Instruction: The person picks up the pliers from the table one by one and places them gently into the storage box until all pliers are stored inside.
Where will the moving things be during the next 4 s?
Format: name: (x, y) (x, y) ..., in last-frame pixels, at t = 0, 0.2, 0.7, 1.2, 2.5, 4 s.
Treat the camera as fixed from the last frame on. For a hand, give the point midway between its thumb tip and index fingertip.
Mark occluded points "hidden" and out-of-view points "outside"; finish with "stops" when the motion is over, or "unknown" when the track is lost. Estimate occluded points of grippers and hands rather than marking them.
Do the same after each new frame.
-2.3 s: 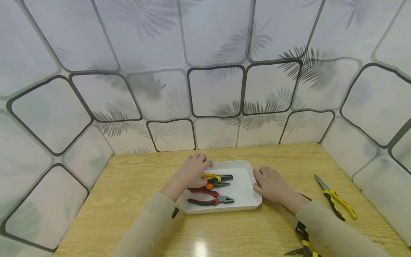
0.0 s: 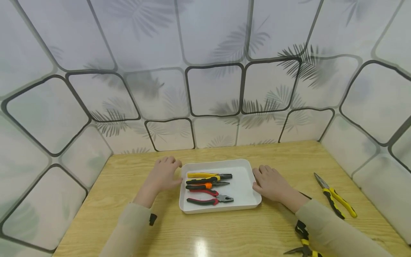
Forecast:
left hand: (181, 173) (180, 175) (180, 179) stops

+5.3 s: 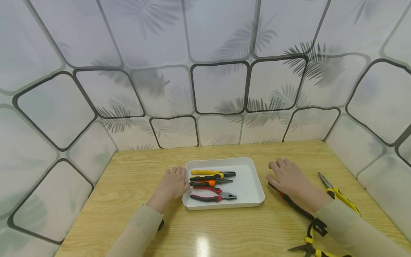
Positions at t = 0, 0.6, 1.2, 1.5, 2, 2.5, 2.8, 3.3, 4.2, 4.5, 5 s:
right hand: (269, 172) (275, 172) (280, 174) (281, 176) (282, 182) (284, 189) (285, 192) stops

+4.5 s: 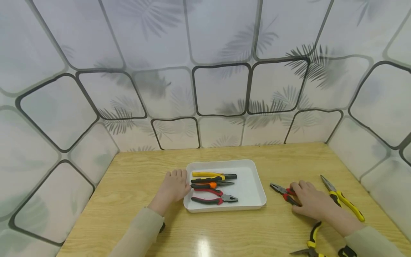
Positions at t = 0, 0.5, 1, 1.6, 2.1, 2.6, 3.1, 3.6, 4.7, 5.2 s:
red and black combination pliers: (292, 196) (291, 196) (293, 194) (292, 189) (289, 186) (285, 184) (279, 181) (274, 178) (262, 179) (258, 181)
right hand: (290, 198) (289, 196) (290, 193) (291, 188) (287, 186) (283, 184) (277, 180) (272, 179) (262, 179) (258, 181)

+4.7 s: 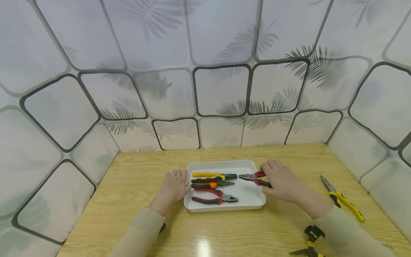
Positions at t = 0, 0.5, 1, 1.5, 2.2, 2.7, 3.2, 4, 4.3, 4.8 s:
red and black combination pliers: (261, 179) (257, 181) (251, 183) (246, 184) (242, 188) (239, 190) (237, 192) (234, 194) stops
right hand: (262, 179) (258, 181) (253, 182) (248, 184) (244, 188) (240, 189) (238, 191) stops

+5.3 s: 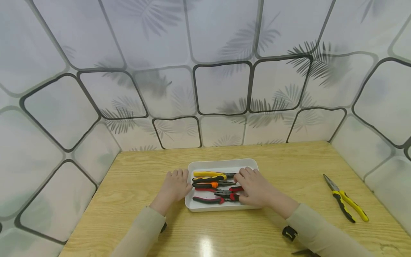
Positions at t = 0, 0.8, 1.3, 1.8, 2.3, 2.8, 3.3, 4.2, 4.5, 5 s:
right hand: (239, 189) (243, 187) (246, 185) (250, 184) (254, 185) (259, 185) (263, 183) (275, 181) (278, 182) (284, 184)

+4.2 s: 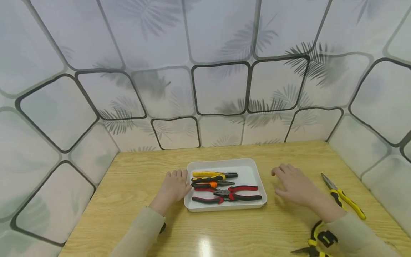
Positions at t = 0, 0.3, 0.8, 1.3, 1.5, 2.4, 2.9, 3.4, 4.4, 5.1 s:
right hand: (273, 181) (276, 181) (283, 183) (290, 183) (292, 183) (305, 184) (313, 185) (319, 186) (333, 187) (337, 190)

